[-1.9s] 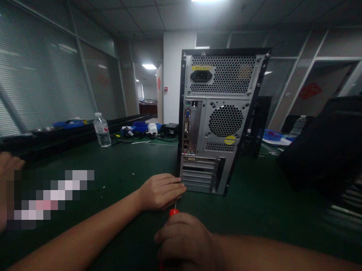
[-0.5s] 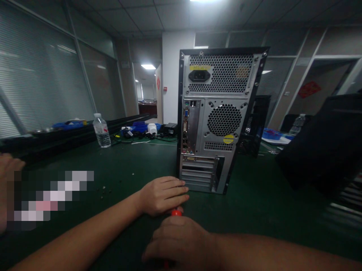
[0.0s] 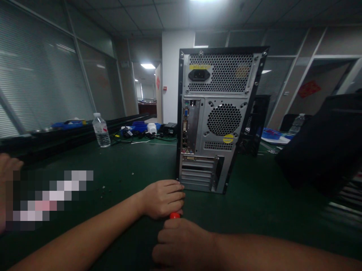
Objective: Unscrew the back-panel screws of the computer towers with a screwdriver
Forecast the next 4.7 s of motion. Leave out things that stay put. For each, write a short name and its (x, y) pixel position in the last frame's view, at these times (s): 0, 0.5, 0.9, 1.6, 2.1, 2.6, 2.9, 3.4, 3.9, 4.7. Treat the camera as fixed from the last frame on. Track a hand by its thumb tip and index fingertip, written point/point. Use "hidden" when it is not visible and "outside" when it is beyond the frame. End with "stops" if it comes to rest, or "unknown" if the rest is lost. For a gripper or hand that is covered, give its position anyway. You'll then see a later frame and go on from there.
red-handled screwdriver: (175, 216) (175, 217) (175, 217) (175, 217) (172, 209) (175, 211) (177, 212) (172, 206) (174, 209) (167, 210)
left hand: (182, 213)/(183, 203) (182, 212)/(181, 204) (183, 213)/(180, 204) (183, 212)/(180, 205) (181, 205)/(184, 198) (179, 207)/(184, 198) (180, 209)/(183, 199) (179, 201)/(182, 195) (179, 197)/(185, 188) (178, 194)/(190, 182)
right hand: outside/(160, 262) outside/(149, 269) outside/(150, 269) outside outside/(144, 264) (155, 268)/(160, 257) outside/(154, 270) outside/(154, 257) outside/(149, 251) outside/(142, 264)

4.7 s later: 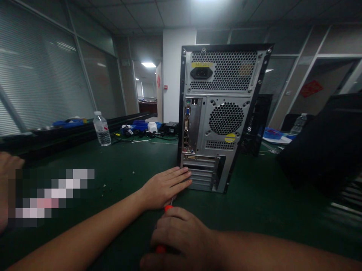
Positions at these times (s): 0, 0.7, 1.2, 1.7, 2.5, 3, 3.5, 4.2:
red-handled screwdriver: (168, 209) (178, 212) (173, 210) (175, 214) (173, 211) (173, 214) (175, 214) (172, 214)
right hand: outside/(143, 263) outside/(154, 257) outside/(145, 262) outside/(163, 258) outside/(140, 268) outside/(159, 267) outside/(153, 267) outside/(158, 262)

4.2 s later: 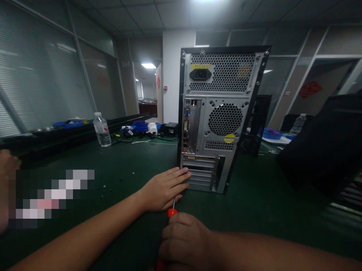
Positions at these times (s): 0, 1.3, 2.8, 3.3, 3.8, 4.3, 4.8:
red-handled screwdriver: (172, 214) (170, 214) (170, 214) (174, 214) (173, 211) (165, 210) (173, 214)
right hand: outside/(158, 263) outside/(156, 260) outside/(146, 264) outside/(140, 270) outside/(147, 261) outside/(136, 261) outside/(161, 256)

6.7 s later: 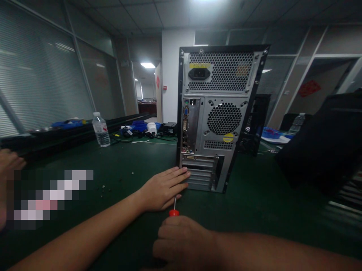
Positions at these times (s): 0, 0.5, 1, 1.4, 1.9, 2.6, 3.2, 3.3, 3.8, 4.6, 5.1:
red-handled screwdriver: (174, 214) (170, 211) (167, 213) (172, 214) (174, 214) (168, 212) (174, 213) (174, 213) (166, 212) (173, 213) (170, 210)
right hand: outside/(154, 259) outside/(138, 268) outside/(146, 264) outside/(161, 255) outside/(146, 268) outside/(143, 266) outside/(142, 267) outside/(143, 266) outside/(143, 264) outside outside/(139, 263)

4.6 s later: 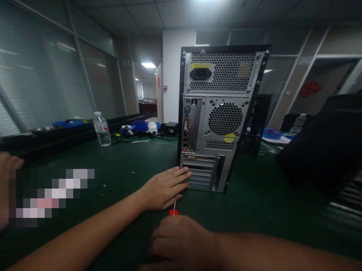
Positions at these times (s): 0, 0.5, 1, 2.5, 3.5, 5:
red-handled screwdriver: (174, 213) (171, 209) (171, 214) (167, 210) (174, 213) (176, 208)
right hand: outside/(138, 270) outside/(140, 262) outside/(155, 262) outside/(140, 259) outside/(143, 268) outside/(153, 254)

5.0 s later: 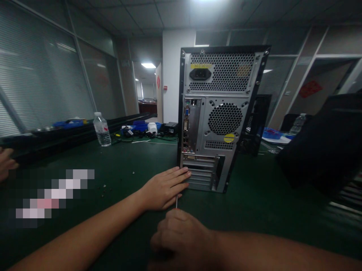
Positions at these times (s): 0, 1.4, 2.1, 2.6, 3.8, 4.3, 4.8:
left hand: (179, 195)/(189, 185) (179, 195)/(189, 184) (179, 194)/(189, 184) (179, 195)/(189, 185) (181, 202)/(189, 186) (181, 202)/(189, 186) (180, 199)/(189, 185)
right hand: outside/(153, 254) outside/(159, 253) outside/(142, 262) outside/(158, 263) outside/(145, 267) outside/(149, 259) outside/(156, 269)

